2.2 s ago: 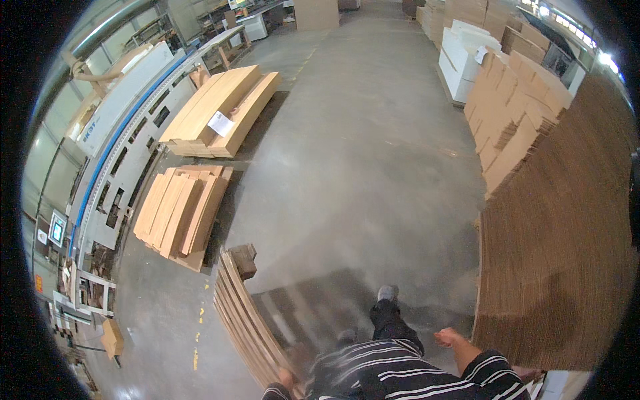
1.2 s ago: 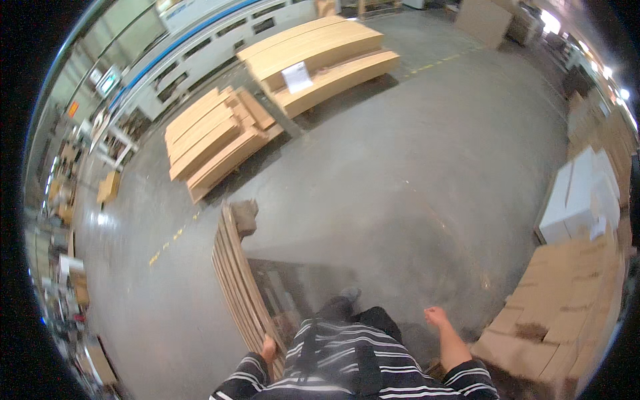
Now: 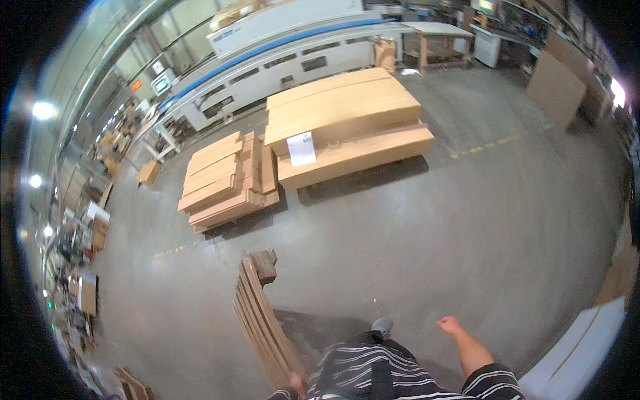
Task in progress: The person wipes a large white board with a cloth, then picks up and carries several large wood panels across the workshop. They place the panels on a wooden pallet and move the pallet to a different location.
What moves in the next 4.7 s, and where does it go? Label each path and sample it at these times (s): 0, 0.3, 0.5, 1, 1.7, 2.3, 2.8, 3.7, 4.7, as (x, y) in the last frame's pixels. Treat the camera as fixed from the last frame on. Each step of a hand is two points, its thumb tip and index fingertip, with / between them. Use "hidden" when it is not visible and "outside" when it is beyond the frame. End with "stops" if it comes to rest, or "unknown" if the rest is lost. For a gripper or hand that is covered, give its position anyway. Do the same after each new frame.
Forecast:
wooden slatted pallet: (262, 325) (289, 329) (316, 335) (379, 323) (454, 302) (496, 266) (522, 243) (538, 196) (534, 151)
left hand: (300, 372)/(297, 374) (328, 363)/(335, 372) (356, 355)/(364, 364) (433, 314)/(437, 323) (499, 287)/(498, 296) (533, 262)/(534, 273) (557, 236)/(556, 247) (565, 185)/(567, 196) (547, 128)/(550, 134)
right hand: (438, 324)/(441, 325) (459, 284)/(463, 286) (461, 248)/(464, 249) (480, 203)/(483, 203) (482, 211)/(480, 212) (532, 229)/(529, 236) (550, 209)/(547, 210) (557, 165)/(554, 167) (535, 125)/(531, 127)

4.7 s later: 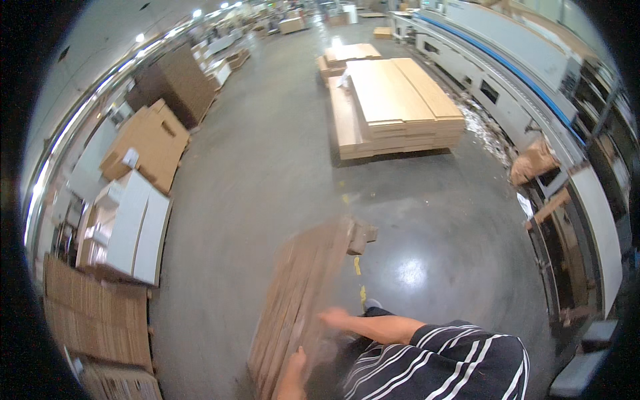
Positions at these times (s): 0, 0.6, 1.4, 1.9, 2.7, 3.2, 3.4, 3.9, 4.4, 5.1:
wooden slatted pallet: (298, 305) (376, 335) (425, 328) (418, 316) (419, 312) (408, 320) stops
left hand: (300, 346)/(297, 356) (409, 356)/(410, 363) (473, 322)/(472, 328) (520, 287)/(514, 302) (533, 285)/(527, 299) (530, 278)/(523, 294) (536, 274)/(528, 288) (544, 307)/(541, 309) (554, 340)/(552, 341) outside
right hand: (319, 317)/(328, 318) (426, 316)/(436, 319) (472, 286)/(472, 287) (469, 270)/(474, 274) (464, 272)/(464, 277) (476, 242)/(478, 240) (475, 227)/(476, 226) (505, 258)/(503, 255) (528, 284)/(529, 277) outside

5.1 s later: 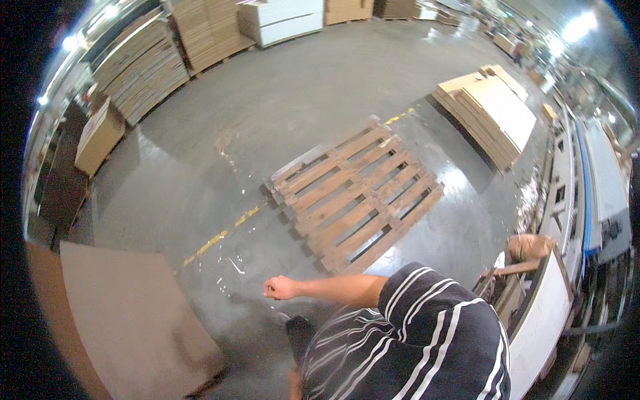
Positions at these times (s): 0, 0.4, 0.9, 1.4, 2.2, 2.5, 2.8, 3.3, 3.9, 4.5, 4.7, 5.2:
large wood panel, reddish-brown and beige faces: (135, 325) (135, 325) (135, 325) (135, 325) (135, 325) (135, 325) (135, 325) (135, 325) (135, 325) (135, 325) (138, 329) (151, 325)
left hand: (301, 366)/(298, 366) (223, 309)/(224, 308) (205, 252)/(207, 252) (204, 240)/(206, 240) (225, 224)/(224, 226) (227, 222)/(228, 224) (223, 237)/(224, 240) (226, 293)/(227, 295) (152, 323)/(151, 333) (92, 317)/(90, 321) (85, 309)/(82, 312) (91, 305)/(84, 311)
right hand: (270, 292)/(275, 291) (337, 295)/(340, 295) (280, 288)/(285, 289) (264, 290)/(270, 293) (296, 276)/(297, 281) (310, 257)/(311, 261) (331, 205)/(334, 211) (248, 192)/(250, 192) (188, 204)/(191, 202) (73, 257)/(68, 249) (76, 253)/(71, 250) (79, 250)/(76, 247)

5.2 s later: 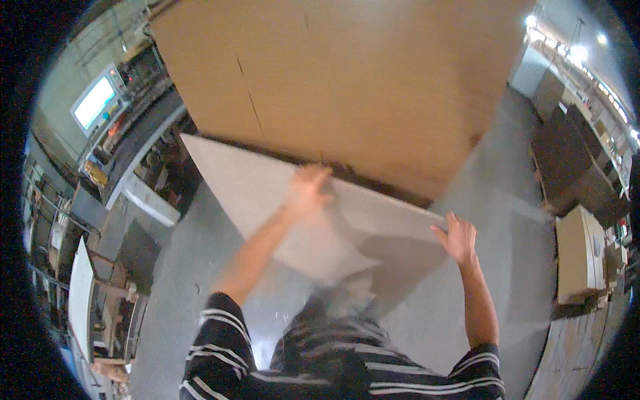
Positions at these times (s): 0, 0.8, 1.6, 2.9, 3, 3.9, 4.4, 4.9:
large wood panel, reddish-brown and beige faces: (310, 230) (292, 280) (346, 338) outside outside outside outside outside
left hand: (329, 197)/(328, 172) (217, 254)/(216, 251) (292, 393)/(290, 393) outside outside unknown
right hand: (435, 231)/(450, 225) (401, 328)/(410, 320) (471, 367)/(474, 363) (489, 383)/(487, 384) (479, 385)/(480, 385) (482, 380)/(481, 380) (486, 394)/(476, 378) (477, 344)/(487, 327)

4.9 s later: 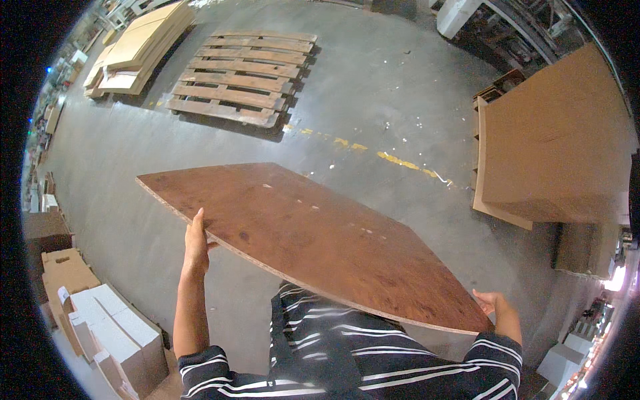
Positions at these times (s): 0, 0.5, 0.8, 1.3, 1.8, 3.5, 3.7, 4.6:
large wood panel, reddish-brown and beige faces: (315, 240) (317, 245) (311, 253) (323, 238) (322, 228) (265, 38) (250, 39) (225, 39)
left hand: (199, 208)/(208, 211) (189, 215)/(201, 232) (197, 199)/(185, 215) (202, 169)/(190, 171) (191, 163)/(188, 164) (162, 62)/(160, 62) (156, 56)/(153, 57) (150, 47)/(146, 51)
right hand: (477, 297)/(482, 304) (470, 304)/(471, 312) (472, 303)/(470, 311) (474, 283)/(466, 290) (487, 265)/(476, 269) (392, 2)/(388, 13) (375, 14)/(377, 27) (331, 41)/(344, 53)

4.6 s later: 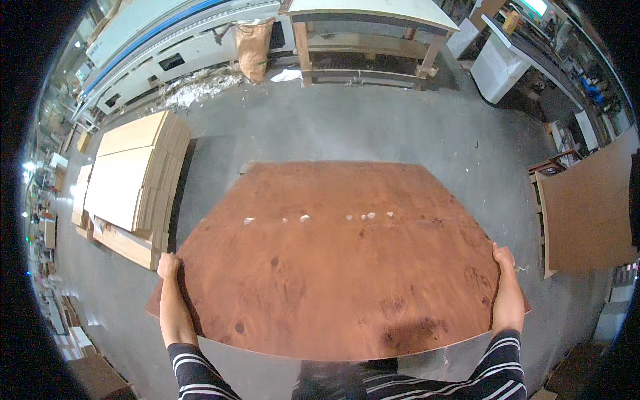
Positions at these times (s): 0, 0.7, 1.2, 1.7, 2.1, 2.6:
left hand: (173, 254)/(168, 259) (185, 265)/(172, 275) (182, 272)/(174, 283) (184, 277)/(179, 287) (185, 279)/(179, 288) (204, 275)/(199, 270)
right hand: (495, 243)/(503, 252) (485, 260)/(492, 269) (478, 260)/(483, 272) (477, 260)/(483, 272) (475, 257)/(481, 269) (487, 250)/(487, 253)

